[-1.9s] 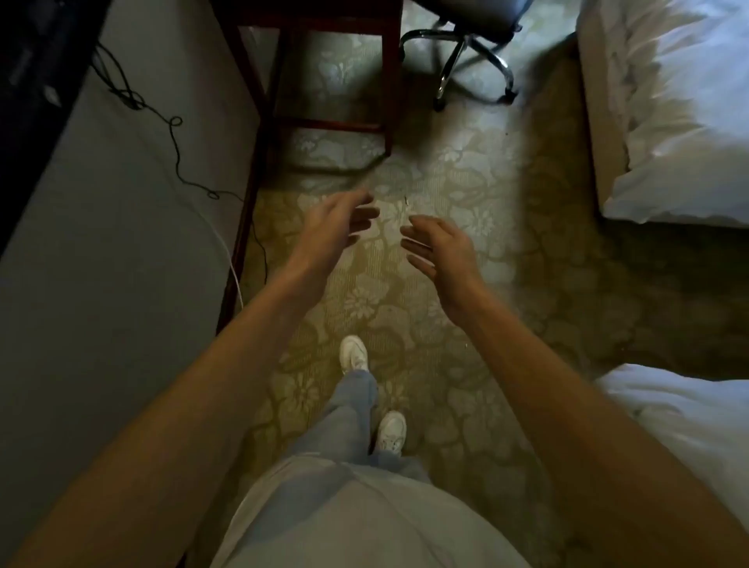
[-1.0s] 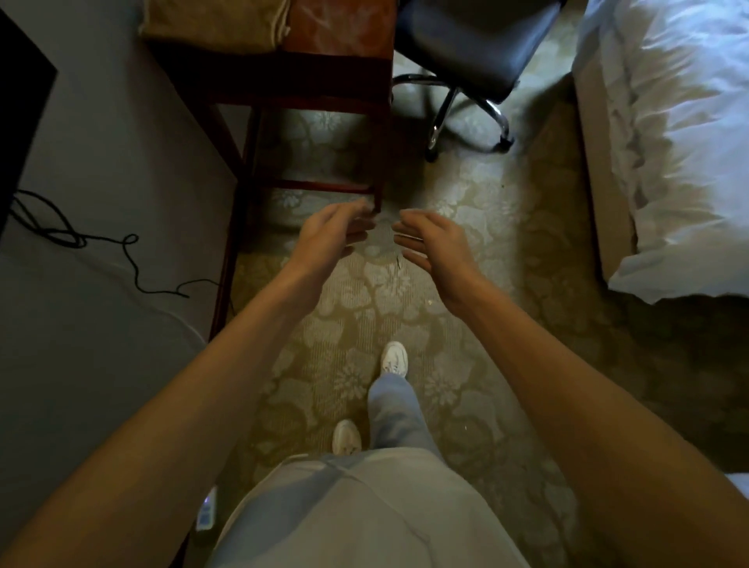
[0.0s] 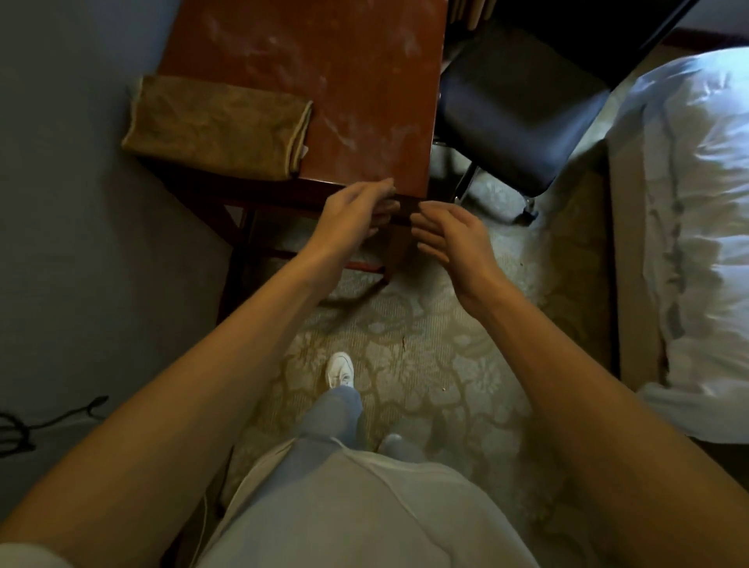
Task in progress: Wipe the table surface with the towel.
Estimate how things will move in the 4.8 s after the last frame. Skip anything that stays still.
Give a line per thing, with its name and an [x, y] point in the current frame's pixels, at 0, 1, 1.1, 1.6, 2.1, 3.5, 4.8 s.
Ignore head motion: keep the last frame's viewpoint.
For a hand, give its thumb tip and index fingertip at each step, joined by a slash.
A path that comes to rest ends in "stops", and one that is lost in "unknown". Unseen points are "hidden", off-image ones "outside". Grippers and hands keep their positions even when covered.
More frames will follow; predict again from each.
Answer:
left hand: [386, 181]/[397, 192] outside/[542, 9] outside/[552, 2] outside outside outside [197, 120]/[171, 108]
right hand: [425, 208]/[417, 207] [560, 25]/[553, 24] [572, 21]/[566, 20] outside outside outside [244, 128]/[221, 104]

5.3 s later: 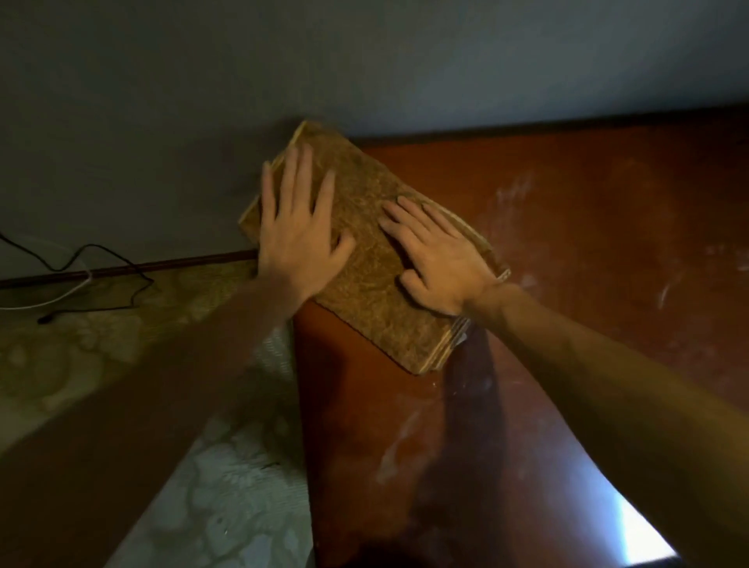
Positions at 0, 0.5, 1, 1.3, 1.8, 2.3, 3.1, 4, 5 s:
brown folded towel: [372, 246] [372, 236] [376, 264] [381, 299] [393, 357] [409, 474] outside [499, 520] [504, 474]
left hand: [344, 226]/[327, 169] [349, 200]/[351, 145] [342, 237]/[319, 181] [345, 273]/[321, 218] [362, 336]/[335, 282] [375, 449]/[347, 399] outside/[398, 519] [493, 496]/[471, 436] [503, 446]/[489, 381]
right hand: [401, 267]/[385, 216] [370, 258]/[380, 198] [372, 281]/[369, 218] [377, 318]/[372, 255] [392, 379]/[386, 315] [407, 505]/[401, 437] outside/[457, 558] [523, 535]/[522, 479] [527, 491]/[531, 434]

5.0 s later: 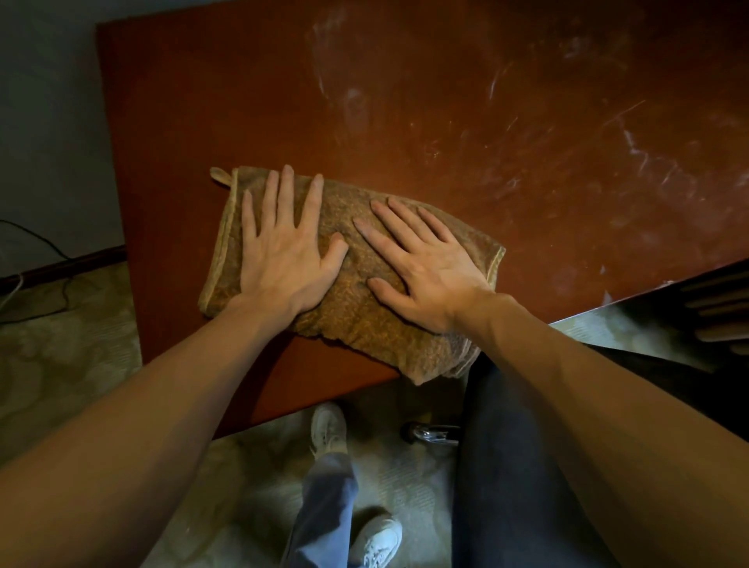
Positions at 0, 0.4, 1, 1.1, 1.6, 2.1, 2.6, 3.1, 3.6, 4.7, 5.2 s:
brown folded towel: [351, 269] [351, 262] [320, 306] [321, 305] [331, 254] [337, 177] [333, 98] [336, 38] [339, 23] [385, 116] [414, 191]
left hand: [337, 233]/[312, 173] [346, 222]/[322, 161] [312, 273]/[298, 211] [312, 271]/[296, 210] [313, 223]/[285, 168] [316, 146]/[282, 96] [315, 69]/[283, 25] [319, 5]/outside outside/[296, 3] [377, 82]/[355, 37] [411, 156]/[397, 104]
right hand: [371, 275]/[363, 216] [372, 267]/[368, 209] [326, 324]/[343, 258] [331, 319]/[339, 253] [347, 248]/[336, 192] [347, 166]/[333, 115] [343, 87]/[328, 43] [342, 23]/outside outside [398, 114]/[402, 66] [430, 193]/[443, 141]

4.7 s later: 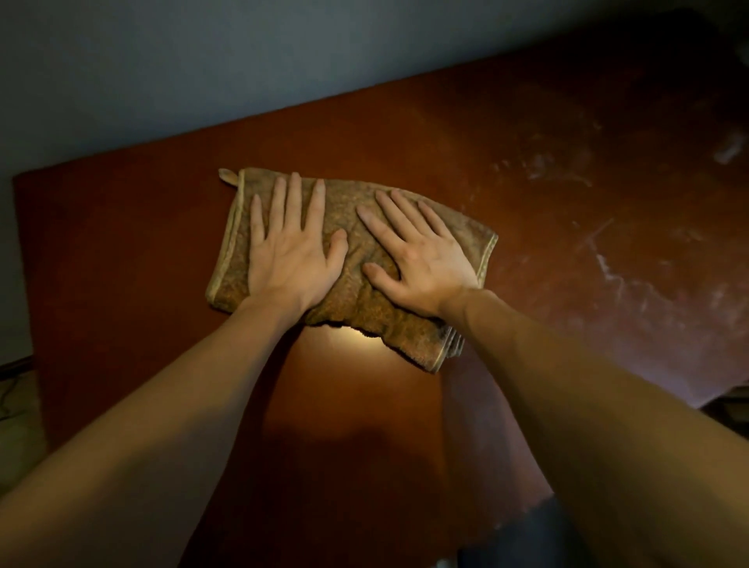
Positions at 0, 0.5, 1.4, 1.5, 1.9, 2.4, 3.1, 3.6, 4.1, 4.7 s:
brown folded towel: [351, 260] [389, 350] [462, 410] [467, 402] [483, 383] [500, 316] [489, 217] [461, 152] [452, 126] [452, 123]
left hand: [340, 229]/[313, 179] [383, 316]/[363, 256] [454, 387]/[436, 310] [460, 380]/[442, 302] [478, 349]/[469, 274] [486, 288]/[458, 224] [472, 193]/[439, 139] [445, 129]/[420, 87] [439, 106]/[413, 72] [443, 101]/[416, 69]
right hand: [365, 262]/[366, 207] [408, 356]/[416, 294] [493, 441]/[507, 378] [498, 435]/[511, 372] [512, 415]/[520, 348] [526, 339]/[521, 275] [516, 232]/[504, 176] [480, 161]/[466, 113] [467, 128]/[451, 85] [469, 127]/[451, 83]

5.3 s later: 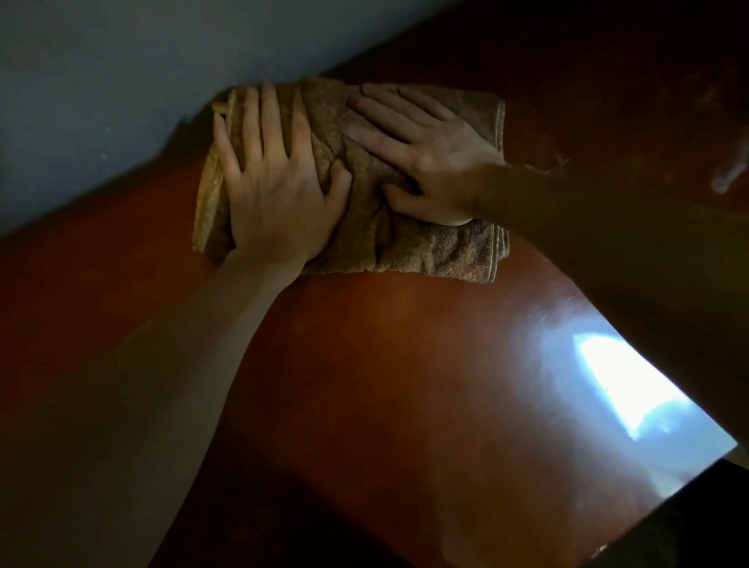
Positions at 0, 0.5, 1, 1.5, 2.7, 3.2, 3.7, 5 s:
brown folded towel: [355, 180] [350, 183] [360, 190] [407, 274] [549, 491] [553, 435] [500, 301] [424, 124]
left hand: [334, 156]/[287, 93] [335, 158]/[282, 99] [344, 166]/[292, 105] [397, 256]/[351, 190] [502, 480]/[558, 437] [511, 432]/[543, 374] [450, 314]/[456, 247] [426, 119]/[357, 55]
right hand: [380, 184]/[349, 113] [379, 189]/[347, 118] [389, 196]/[359, 123] [432, 288]/[423, 213] [593, 503]/[602, 435] [589, 430]/[621, 369] [528, 286]/[537, 218] [448, 105]/[431, 35]

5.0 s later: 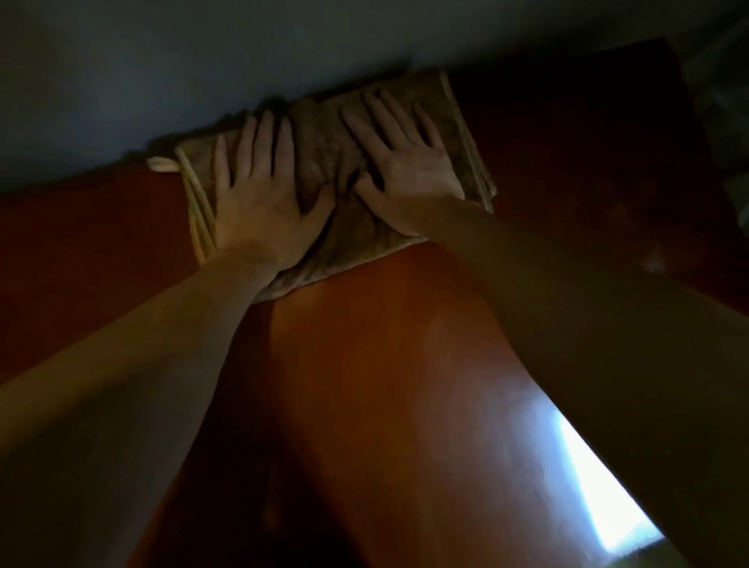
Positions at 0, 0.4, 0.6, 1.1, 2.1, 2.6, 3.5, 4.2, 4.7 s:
brown folded towel: [335, 185] [331, 187] [338, 229] [391, 454] [532, 472] [555, 378] [476, 174] [463, 138] [474, 196]
left hand: [329, 183]/[277, 118] [323, 192]/[266, 136] [332, 235]/[279, 174] [385, 452]/[362, 369] [541, 481]/[541, 389] [551, 382]/[528, 311] [478, 172]/[439, 112] [463, 138]/[426, 83] [486, 184]/[457, 119]
right hand: [357, 174]/[353, 111] [357, 174]/[354, 114] [370, 230]/[377, 170] [421, 461]/[456, 407] [568, 496]/[604, 439] [570, 386]/[584, 323] [494, 180]/[492, 117] [486, 136]/[486, 80] [498, 209]/[512, 156]

